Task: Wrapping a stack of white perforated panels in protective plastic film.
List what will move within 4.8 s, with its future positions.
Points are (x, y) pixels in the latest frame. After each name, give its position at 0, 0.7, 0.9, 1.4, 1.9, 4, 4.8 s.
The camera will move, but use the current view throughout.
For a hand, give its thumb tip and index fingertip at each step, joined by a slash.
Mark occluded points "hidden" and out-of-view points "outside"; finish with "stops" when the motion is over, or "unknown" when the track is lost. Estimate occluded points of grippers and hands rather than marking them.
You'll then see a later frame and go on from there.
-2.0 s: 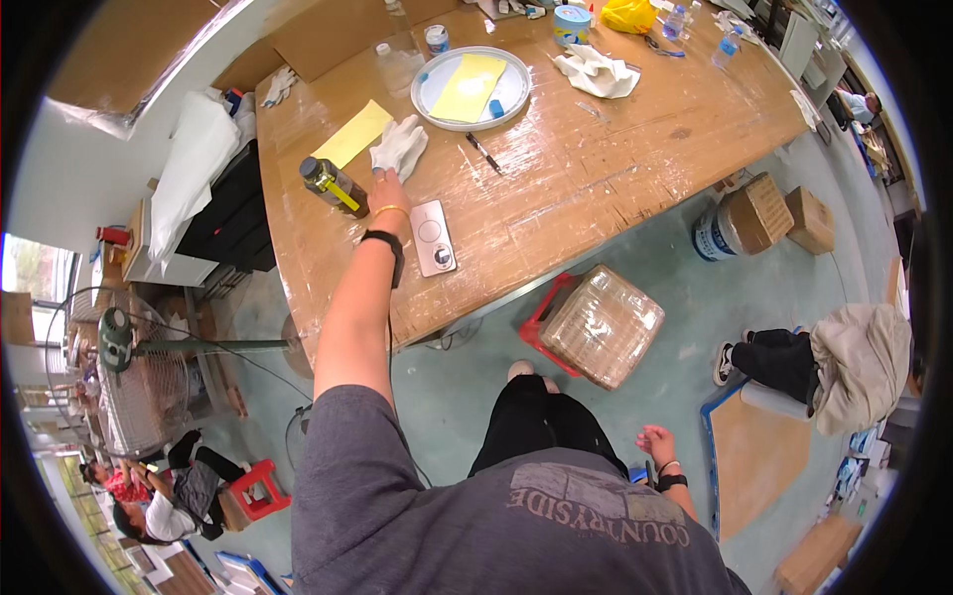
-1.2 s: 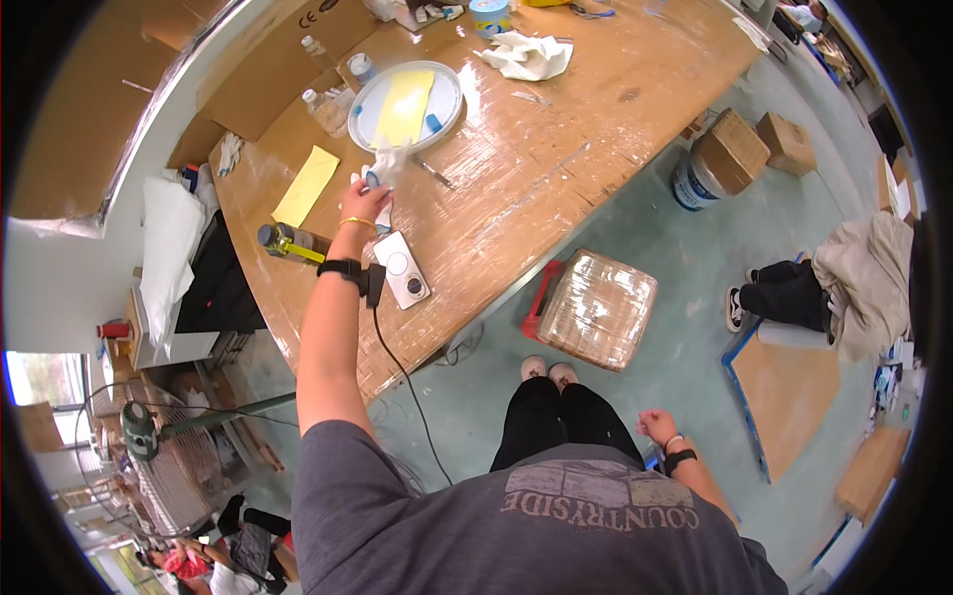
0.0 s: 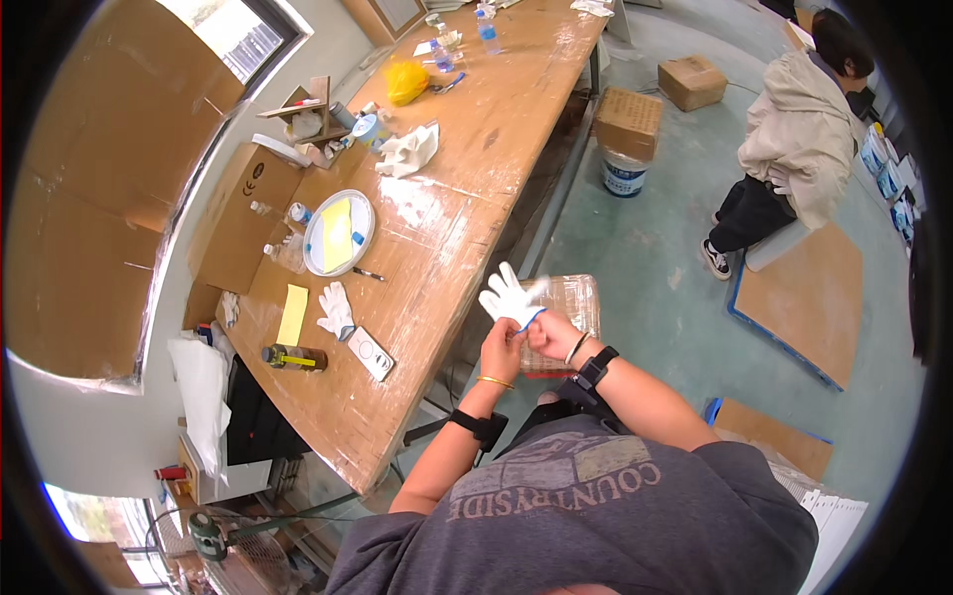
white knit glove with blue cuff: (511, 299) (550, 297) (537, 311) (569, 287) (613, 267) hidden hidden
white knit glove with blue cuff: (337, 311) (337, 311) (337, 311) (337, 311) (337, 311) (662, 310) (752, 361)
left hand: (523, 333)/(516, 330) (584, 339)/(576, 336) (581, 341)/(573, 341) (594, 342)/(589, 335) (589, 336)/(591, 328) (646, 302)/(647, 275) (751, 364)/(758, 361)
right hand: (525, 325)/(519, 327) (542, 282)/(520, 277) (527, 284)/(501, 296) (544, 277)/(543, 247) (637, 229)/(609, 223) (748, 361)/(742, 355) (754, 371)/(755, 379)

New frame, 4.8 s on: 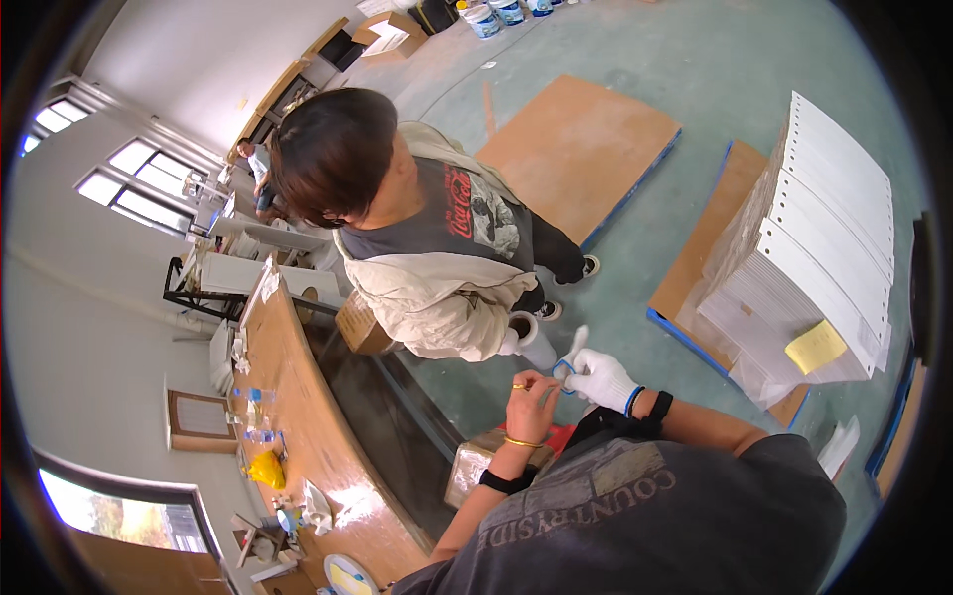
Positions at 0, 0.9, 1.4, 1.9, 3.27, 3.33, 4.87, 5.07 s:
white knit glove with blue cuff: (572, 357) (416, 449) (384, 491) (349, 482) (156, 585) (152, 586) hidden hidden
left hand: (554, 389)/(553, 383) (476, 402)/(476, 375) (437, 396)/(469, 397) (392, 374)/(436, 366) (232, 386)/(265, 348) (233, 386)/(269, 350) (270, 441)/(286, 473) (251, 448)/(279, 456)
right hand: (566, 384)/(577, 380) (463, 433)/(466, 426) (408, 468)/(408, 466) (403, 453)/(408, 443) (361, 475)/(356, 472) (354, 479)/(348, 477) (379, 455)/(378, 453) (373, 446)/(372, 433)

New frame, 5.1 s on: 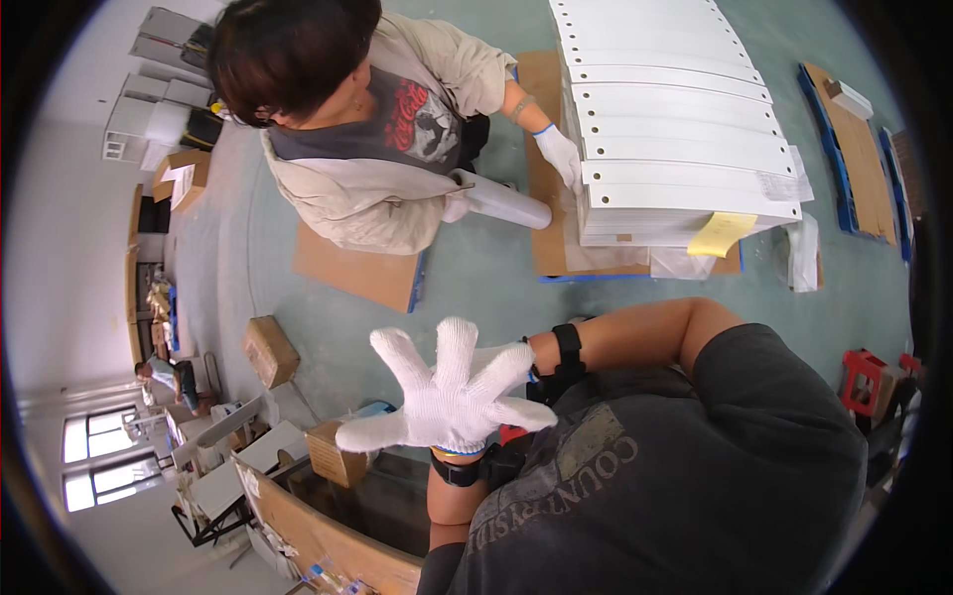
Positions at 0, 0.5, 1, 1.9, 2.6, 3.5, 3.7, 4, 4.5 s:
left hand: (341, 432)/(376, 330) (348, 401)/(399, 358) (421, 286)/(480, 276) (539, 185)/(537, 194) (556, 141)/(547, 149) (497, 214)/(486, 221) (485, 200)/(476, 203) (424, 198)/(430, 196) (352, 186)/(351, 178)
right hand: (448, 414)/(437, 407) (450, 398)/(434, 384) (657, 387)/(658, 388) (799, 255)/(813, 258) (775, 141)/(783, 135) (751, 205)/(741, 201) (702, 229)/(691, 227) (611, 212)/(603, 211) (512, 187)/(530, 170)

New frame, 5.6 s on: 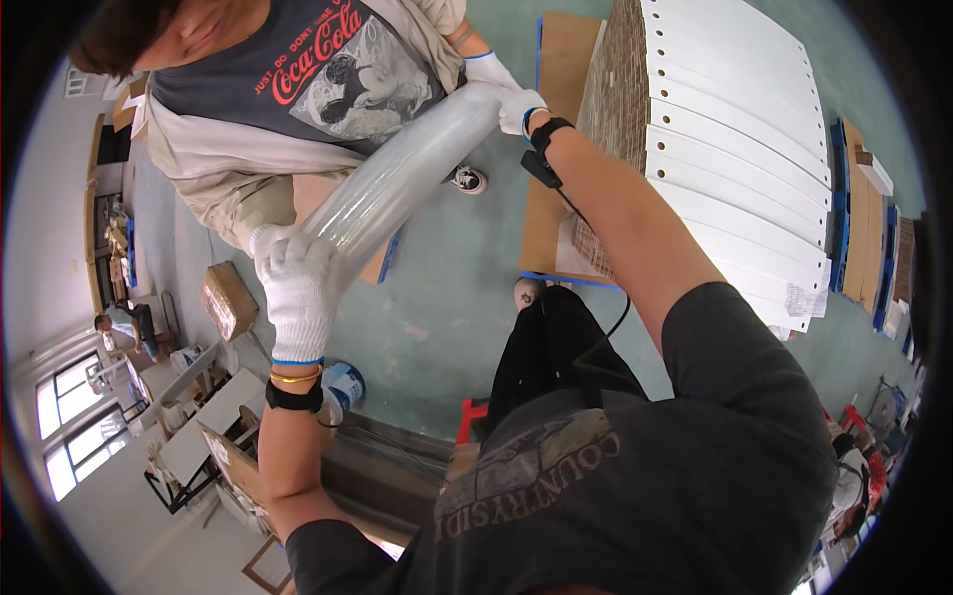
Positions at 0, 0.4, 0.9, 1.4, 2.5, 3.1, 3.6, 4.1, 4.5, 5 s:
roll of clear stretch film: (402, 176) (365, 214) (374, 219) (369, 239) (402, 226) (479, 197) (478, 234) (541, 208) hidden hidden
loose end of clear plastic film: hidden hidden (427, 248) (417, 269) (426, 319) (462, 328) (444, 351) (465, 357) (488, 368) (513, 355)
left hand: (334, 259)/(326, 248) (316, 311)/(310, 307) (374, 327)/(367, 321) (390, 342)/(392, 331) (502, 374)/(478, 369) (530, 439)/(516, 430) (526, 458)/(519, 457) (549, 456)/(544, 460) (570, 458)/(564, 462) (591, 419)/(589, 422)
right hand: (482, 120)/(481, 110) (442, 153)/(442, 150) (479, 140)/(477, 149) (456, 188)/(462, 189) (491, 321)/(495, 324) (525, 316)/(528, 316) (465, 342)/(461, 340) (491, 349)/(490, 356) (503, 369)/(497, 377) (514, 352)/(508, 361)

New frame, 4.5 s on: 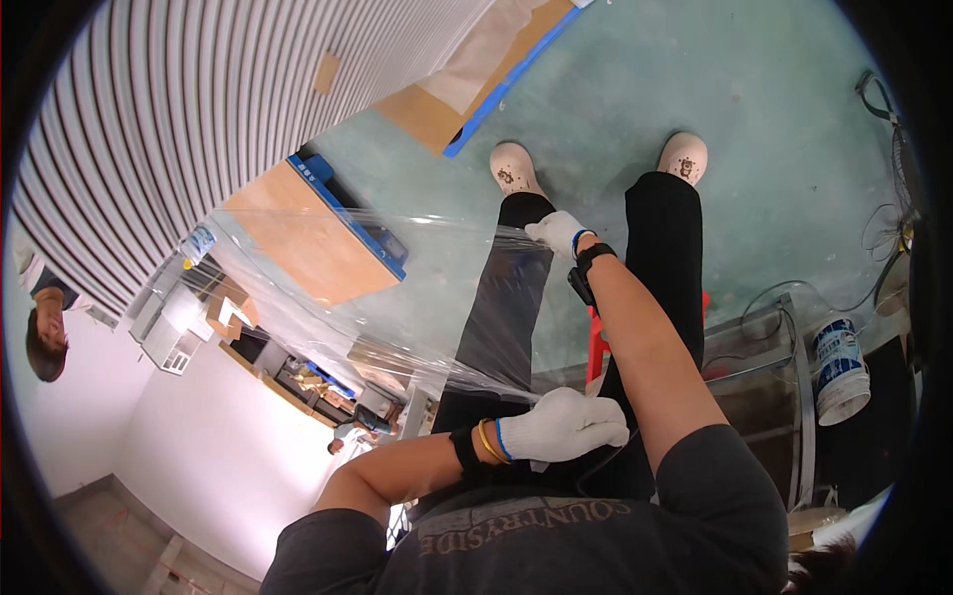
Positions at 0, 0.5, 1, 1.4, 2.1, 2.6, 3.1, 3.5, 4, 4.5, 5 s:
loose end of clear plastic film: (424, 297) (482, 229) (524, 153) (504, 42) outside outside outside outside outside outside outside
left hand: (616, 431)/(611, 435) (673, 302)/(670, 312) (716, 169)/(715, 187) outside unknown
right hand: (527, 232)/(532, 244) (550, 179)/(558, 193) (597, 155)/(599, 147) (607, 103)/(611, 104) outside outside outside outside outside outside outside

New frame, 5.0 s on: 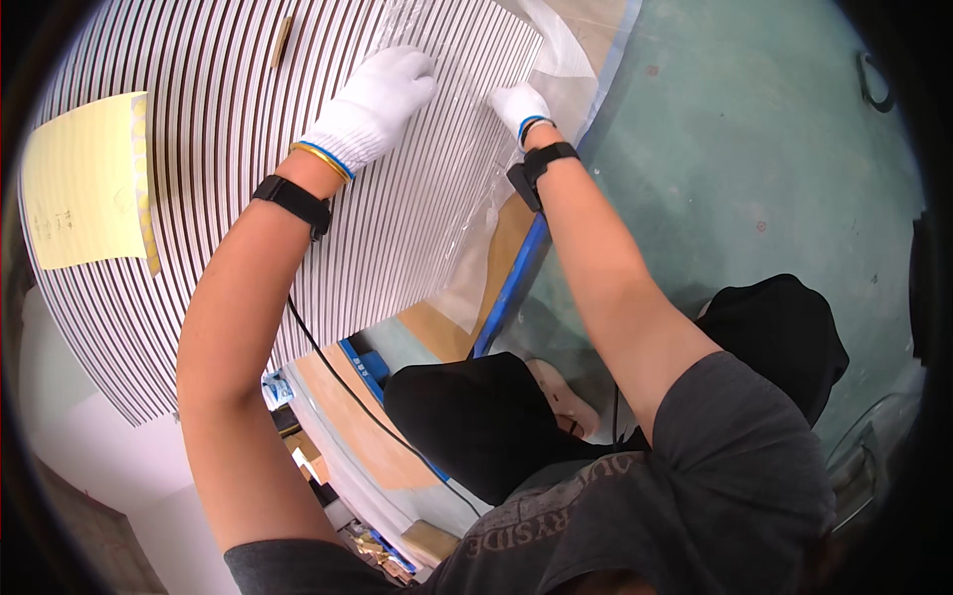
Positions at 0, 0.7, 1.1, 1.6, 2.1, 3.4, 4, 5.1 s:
roll of clear stretch film: hidden hidden hidden hidden hidden hidden (557, 154) (447, 346)
loose end of clear plastic film: (444, 149) (448, 110) (427, 124) (431, 128) (429, 117) (441, 118) (445, 122) (435, 125)
left hand: (414, 97)/(423, 89) (382, 89)/(399, 72) (395, 82)/(398, 69) (419, 83)/(397, 56) (385, 44)/(395, 41) (397, 38)/(409, 27) (400, 32)/(404, 25) (399, 34)/(401, 32)
right hand: (496, 96)/(509, 100) (527, 64)/(535, 65) (419, 29)/(403, 28) (417, 24)/(404, 19) (415, 31)/(423, 0) unknown

